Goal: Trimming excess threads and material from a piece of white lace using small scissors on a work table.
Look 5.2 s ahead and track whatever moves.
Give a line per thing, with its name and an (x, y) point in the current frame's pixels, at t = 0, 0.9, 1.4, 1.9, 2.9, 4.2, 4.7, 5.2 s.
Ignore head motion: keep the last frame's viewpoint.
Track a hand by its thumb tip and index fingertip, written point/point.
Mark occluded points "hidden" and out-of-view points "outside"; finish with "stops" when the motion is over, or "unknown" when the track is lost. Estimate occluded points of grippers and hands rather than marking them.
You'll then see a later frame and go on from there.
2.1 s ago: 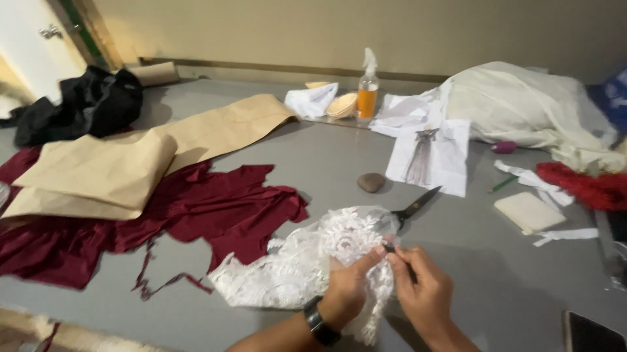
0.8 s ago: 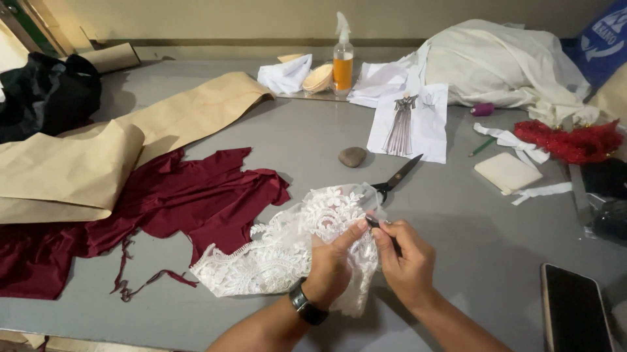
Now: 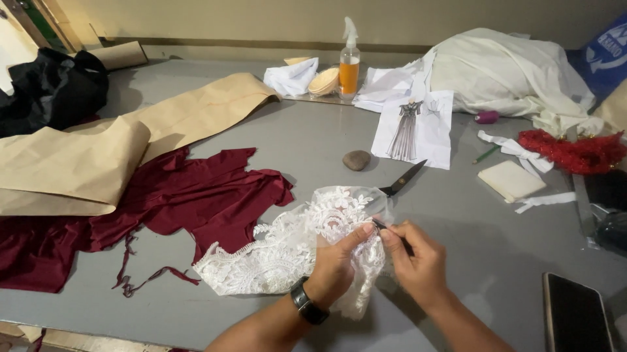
small black thread snips: (388, 232) (395, 233) (399, 232) (396, 226) (392, 232) (387, 236) (398, 229) (400, 226)
left hand: (372, 227)/(378, 215) (375, 231)/(368, 217) (377, 234)/(358, 204) (351, 227)/(351, 222) (367, 226)/(370, 218) (371, 231)/(377, 227) (374, 232)/(355, 222) (368, 226)/(353, 219)
right hand: (386, 235)/(388, 240) (388, 236)/(393, 243) (395, 233)/(402, 238) (394, 231)/(403, 232) (385, 232)/(393, 238) (383, 237)/(389, 241) (394, 228)/(402, 247) (395, 228)/(401, 242)

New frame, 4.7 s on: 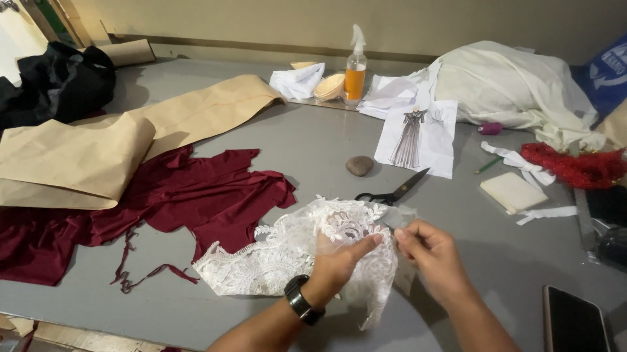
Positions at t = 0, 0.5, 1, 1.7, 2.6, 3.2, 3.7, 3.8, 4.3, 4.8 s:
small black thread snips: (404, 235) (405, 232) (419, 229) (425, 226) (406, 244) (401, 247) (400, 250) (400, 250) (402, 250) (407, 237)
left hand: (380, 236)/(361, 226) (375, 231)/(358, 223) (375, 232)/(371, 219) (394, 247)/(382, 226) (377, 248)/(363, 219) (379, 251)/(382, 229) (381, 253)/(383, 232) (381, 253)/(383, 233) (385, 253)/(386, 226) (373, 228)/(334, 211)
right hand: (399, 233)/(406, 253) (400, 233)/(406, 248) (409, 238)/(409, 203) (404, 231)/(408, 222) (404, 244)/(394, 244) (397, 248)/(407, 264) (396, 253)/(408, 265) (395, 255)/(405, 265) (394, 253)/(402, 262) (403, 241)/(402, 247)

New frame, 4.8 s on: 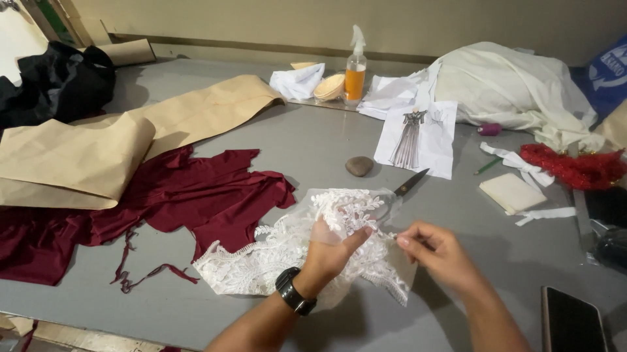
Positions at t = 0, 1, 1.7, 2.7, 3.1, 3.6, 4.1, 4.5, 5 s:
white lace piece: (304, 246) (307, 247) (306, 247) (309, 245) (309, 244) (309, 244) (315, 246) (337, 246) (315, 247)
small black thread snips: (406, 238) (397, 237) (396, 237) (399, 244) (398, 245) (400, 247) (408, 233) (393, 233) (371, 252)
left hand: (372, 229)/(333, 211) (382, 242)/(372, 214) (382, 245)/(366, 215) (384, 255)/(387, 225) (384, 255)/(385, 224) (385, 257)/(379, 226) (371, 230)/(362, 195) (300, 177)/(342, 192) (278, 194)/(342, 190)
right hand: (401, 241)/(401, 247) (395, 237)/(395, 252) (396, 237)/(404, 257) (398, 247)/(402, 259) (398, 248)/(400, 258) (395, 250)/(402, 263) (404, 235)/(403, 234) (394, 238)/(401, 232) (377, 255)/(382, 253)

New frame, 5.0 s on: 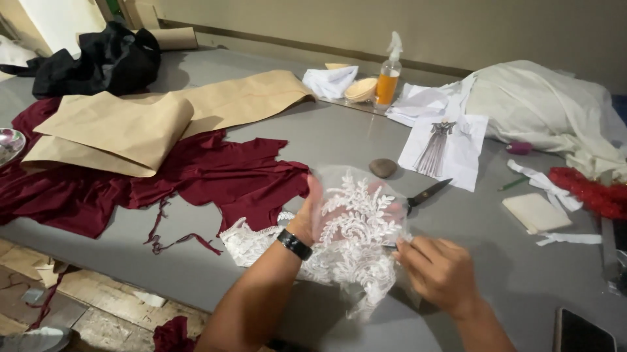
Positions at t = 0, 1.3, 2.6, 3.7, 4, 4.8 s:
white lace piece: (338, 237) (341, 247) (378, 240) (385, 242) stops
small black thread snips: (392, 247) (418, 249) (404, 231) (406, 233) (409, 236) (409, 239)
left hand: (308, 182)/(368, 187) (377, 215)/(370, 191) (384, 211)/(378, 201) (394, 224)/(387, 208) (395, 224)/(396, 206) (395, 226)/(395, 206)
right hand: (398, 250)/(403, 250) (398, 252)/(408, 225) (408, 239)/(407, 227) (399, 238)/(403, 224) (401, 241)/(404, 227) (410, 242)/(410, 242)

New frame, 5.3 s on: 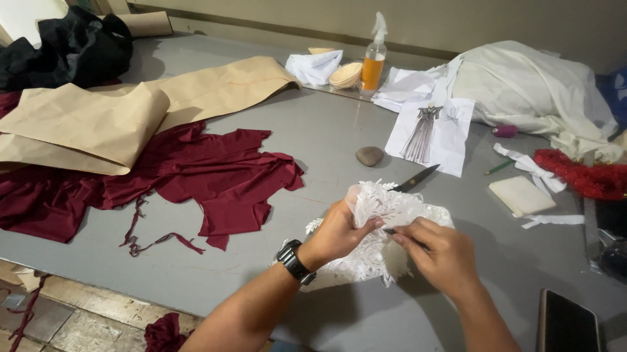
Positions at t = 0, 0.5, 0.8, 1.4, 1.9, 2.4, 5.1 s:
left hand: (382, 220)/(380, 202) (382, 218)/(371, 200) (381, 219)/(359, 207) (383, 218)/(360, 228) (386, 219)/(376, 227) (385, 219)/(360, 213) (356, 217)/(349, 187)
right hand: (397, 236)/(396, 236) (394, 227)/(394, 224) (390, 229)/(391, 223) stops

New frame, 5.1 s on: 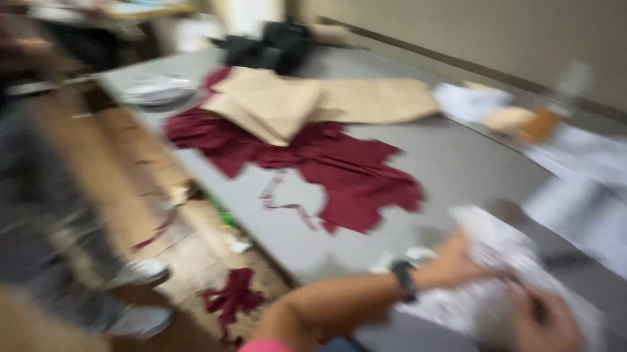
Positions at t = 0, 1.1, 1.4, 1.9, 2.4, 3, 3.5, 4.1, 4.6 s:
white lace piece: (490, 284) (492, 275) (500, 284) (499, 286) (509, 280) (516, 285) (520, 285) stops
small black thread snips: (525, 293) (545, 290) (530, 287) (534, 290) (542, 304) (538, 312) (537, 317) (540, 320) (537, 324)
left hand: (498, 258)/(496, 227) (518, 255)/(507, 227) (530, 272)/(530, 255) (527, 278)/(527, 247) (533, 303)/(539, 263) (521, 305)/(533, 258) (519, 311)/(532, 260) (523, 319)/(532, 268) (518, 324)/(530, 268)
right hand: (518, 289)/(523, 287) (543, 297)/(541, 290) (531, 294)/(525, 278) (534, 295)/(527, 281) (538, 301)/(541, 324) (534, 309)/(546, 333) (530, 315)/(546, 338) (525, 322)/(525, 332) (526, 324)/(527, 336)

